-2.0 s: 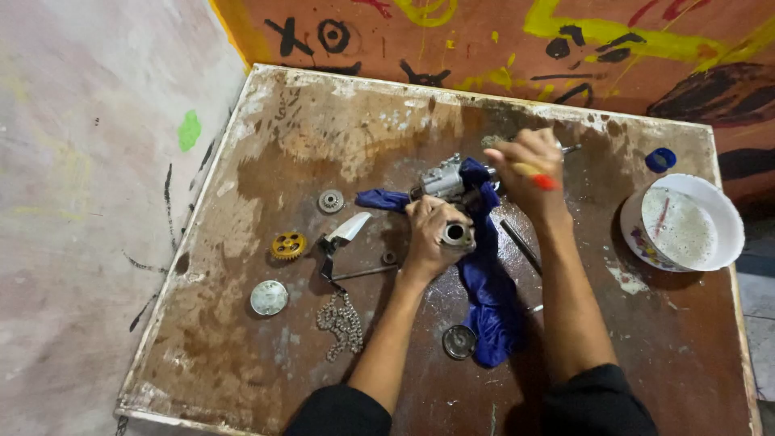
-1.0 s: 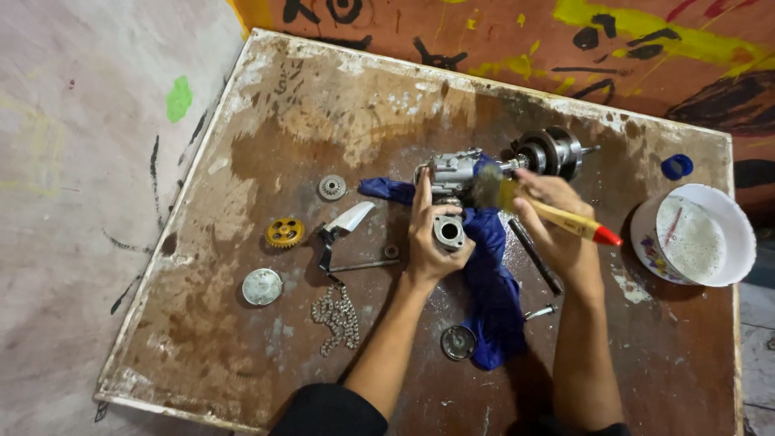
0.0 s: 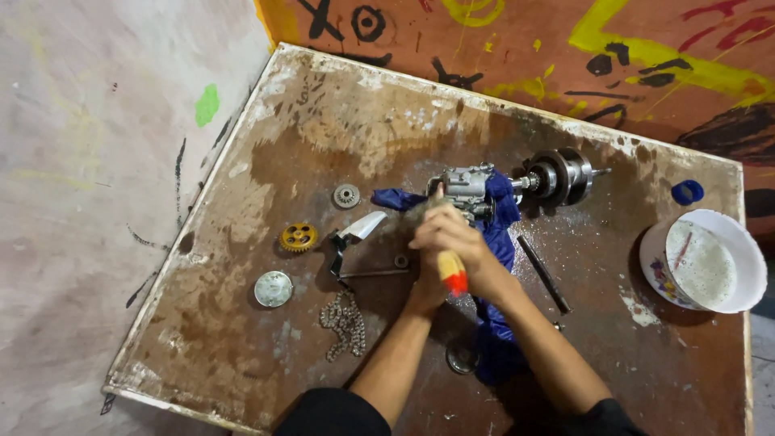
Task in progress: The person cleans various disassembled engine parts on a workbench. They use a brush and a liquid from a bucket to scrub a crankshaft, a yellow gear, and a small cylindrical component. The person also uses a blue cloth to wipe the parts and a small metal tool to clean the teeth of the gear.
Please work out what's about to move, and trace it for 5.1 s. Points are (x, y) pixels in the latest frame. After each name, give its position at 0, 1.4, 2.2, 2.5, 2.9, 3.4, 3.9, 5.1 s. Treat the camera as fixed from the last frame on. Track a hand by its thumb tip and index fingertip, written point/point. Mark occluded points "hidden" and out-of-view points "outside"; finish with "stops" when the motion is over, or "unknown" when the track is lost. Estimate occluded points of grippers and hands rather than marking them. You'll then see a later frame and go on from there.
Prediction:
wooden paintbrush with red tip: (447, 257) (508, 124) (494, 211) (546, 227) (519, 213) (503, 261) (499, 279) (493, 191)
left hand: (479, 236)/(465, 211) (483, 244)/(462, 211) (486, 240)/(460, 217) (486, 247)/(458, 220) (489, 236)/(442, 197) (488, 242)/(451, 204) (478, 244)/(468, 226) (484, 243)/(442, 200)
right hand: (424, 256)/(416, 245) (479, 127)/(477, 132) (466, 203)/(472, 202) (509, 212)/(509, 215) (483, 226)/(487, 235) (477, 257)/(486, 260) (462, 270)/(472, 267) (468, 182)/(481, 184)

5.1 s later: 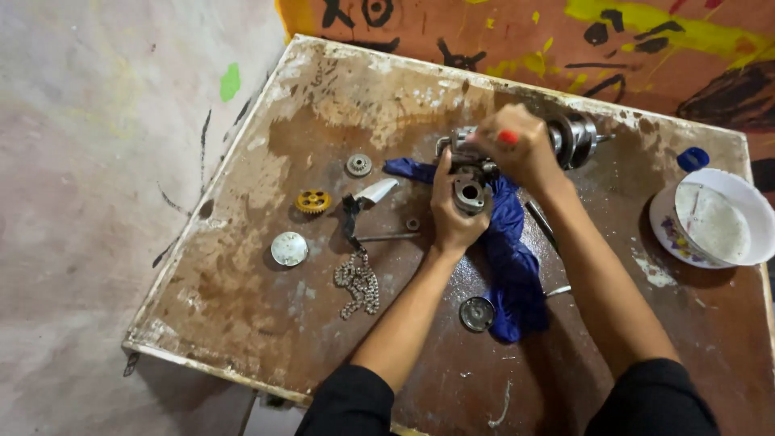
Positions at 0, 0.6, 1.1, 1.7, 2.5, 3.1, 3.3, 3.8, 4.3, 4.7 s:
wooden paintbrush with red tip: (494, 143) (610, 193) (620, 213) (623, 217) (762, 201) (617, 230) (657, 205) (623, 245) (590, 251) (580, 246)
yellow gear: (312, 201) (312, 201) (325, 204) (467, 187) (569, 233) (557, 229) (563, 229) (534, 237) (537, 236) (537, 246)
silver carburetor with intake pipe: (466, 157) (501, 167) stops
left hand: (488, 191)/(448, 153) (497, 176)/(464, 145) (330, 200)/(310, 202) (457, 193)/(449, 177) (555, 234)/(558, 219) (551, 229)/(557, 210) (553, 225)/(557, 209) (517, 207)/(550, 213) (514, 202)/(555, 213) (509, 206)/(552, 225)
right hand: (471, 135)/(483, 137) (586, 221)/(610, 227) (595, 231)/(619, 232) (603, 233)/(624, 238) (745, 217)/(750, 207) (597, 231)/(613, 214) (628, 201)/(633, 201) (588, 240)/(597, 235) (567, 241)/(577, 234) (555, 231)/(562, 225)

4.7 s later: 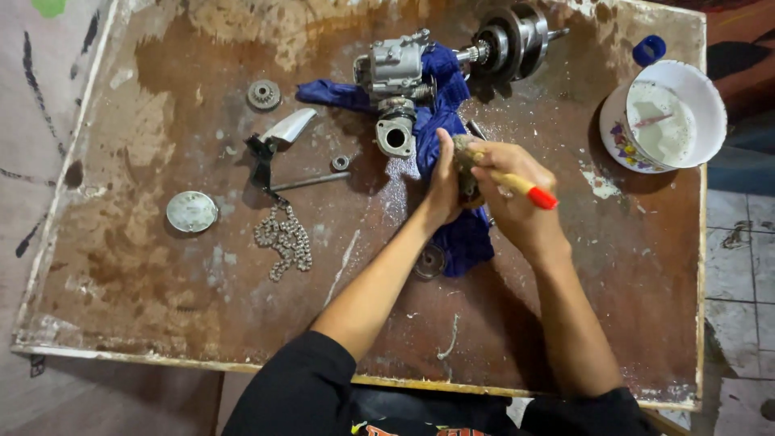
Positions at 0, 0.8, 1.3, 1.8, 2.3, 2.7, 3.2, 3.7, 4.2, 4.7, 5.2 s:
wooden paintbrush with red tip: (509, 180) (539, 172) (593, 144) (572, 139) (631, 184) (537, 193) (592, 168) (542, 165) (484, 198) (566, 168) (519, 165)
yellow gear: (467, 177) (474, 144) (485, 158) (477, 134) (482, 154) (482, 150) (483, 144) (467, 141) (469, 139) (478, 147) (472, 135)
left hand: (433, 132)/(484, 150) (466, 138)/(475, 129) (480, 143)/(482, 130) (472, 122)/(486, 102) (469, 121)/(479, 126) (476, 128)/(494, 155) (479, 125)/(488, 139) (446, 120)/(480, 132) (458, 135)/(477, 133) (457, 118)/(484, 132) (460, 122)/(483, 127)
right hand: (481, 165)/(489, 157) (505, 152)/(511, 150) (557, 125)/(554, 126) (526, 137)/(526, 125) (566, 143)/(584, 137) (493, 152)/(498, 138) (535, 125)/(539, 123) (489, 150)/(491, 149) (465, 157)/(469, 158) (507, 140)/(508, 139) (484, 139)/(491, 134)

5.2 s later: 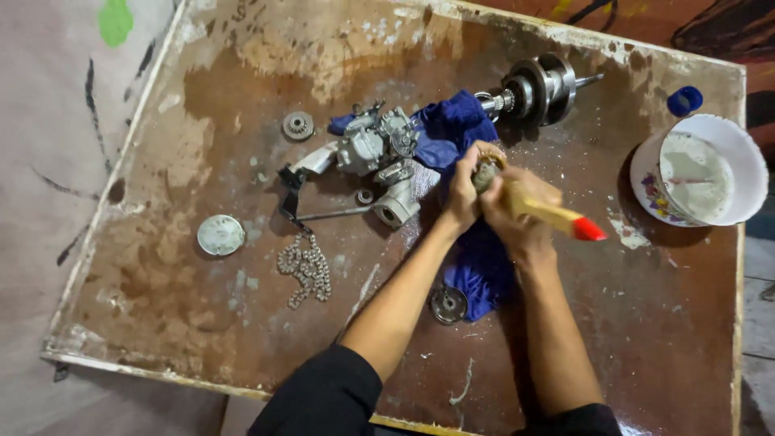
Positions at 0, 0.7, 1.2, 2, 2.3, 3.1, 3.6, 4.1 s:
wooden paintbrush with red tip: (533, 206) (555, 184) (511, 208) (561, 201) (524, 219) (587, 183) (639, 194) (638, 217)
yellow gear: (488, 171) (490, 173) (494, 172) (491, 181) (491, 174) (499, 193) (499, 185) (500, 194)
left hand: (477, 157)/(500, 163) (475, 159)/(494, 161) (468, 151)/(486, 163) (472, 144)/(501, 161) (472, 147)/(499, 160) (488, 164)/(509, 185) (484, 162)/(514, 168) (494, 172)/(522, 191)
right hand: (499, 177)/(506, 173) (512, 188)/(512, 186) (498, 183)/(511, 182) (506, 186)/(512, 180) (493, 194)/(501, 180) (556, 178)/(550, 171) (576, 168)/(580, 158) (549, 183)/(553, 167)

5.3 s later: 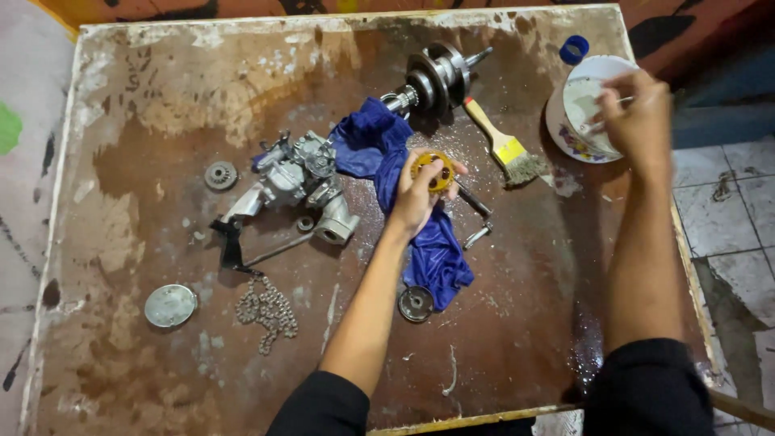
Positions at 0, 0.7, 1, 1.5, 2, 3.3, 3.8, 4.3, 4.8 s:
yellow gear: (432, 173) (450, 174) (452, 182) (445, 175) (438, 174) (419, 171) (418, 174) (428, 177) (431, 182)
small thin flat cleaning tool: (596, 126) (593, 128) (605, 106) (615, 94) (465, 162) (438, 154) (441, 166) (444, 173) (433, 174)
left hand: (437, 160)/(436, 156) (466, 172)/(467, 167) (462, 170)/(468, 175) (458, 165)/(460, 164) (470, 167)/(459, 157) (435, 166)/(432, 146) (442, 163)/(439, 156) (414, 151)/(423, 149) (421, 153)/(429, 163)
right hand: (607, 92)/(604, 87) (594, 140)/(592, 112) (609, 112)/(608, 106) (614, 102)/(626, 101) (466, 169)/(473, 153) (444, 177)/(441, 155) (455, 179)/(456, 174) (465, 174)/(463, 163) (449, 176)/(448, 169)

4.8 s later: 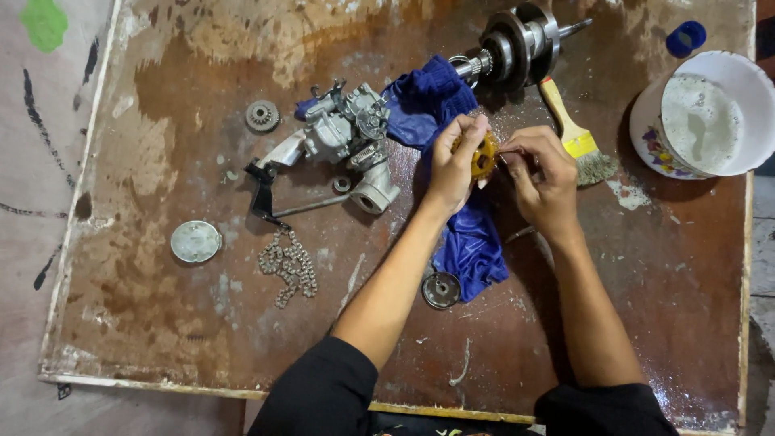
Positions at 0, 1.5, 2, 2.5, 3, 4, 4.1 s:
yellow gear: (482, 157) (481, 158) (482, 163) (482, 162) (484, 162) (497, 146) (496, 143)
small thin flat cleaning tool: (500, 153) (497, 156) (499, 156) (503, 165) (507, 159) (529, 141) (527, 138)
left hand: (478, 121)/(484, 134) (476, 120)/(476, 137) (480, 123)/(480, 142) (469, 120)/(481, 144) (467, 121)/(485, 147) (500, 140)/(503, 132) (504, 137)/(507, 128)
right hand: (507, 154)/(508, 146) (507, 155)/(506, 149) (510, 158)/(508, 149) (505, 164)/(505, 154) (511, 163)/(511, 154) (535, 146)/(530, 133) (534, 145)/(530, 133)

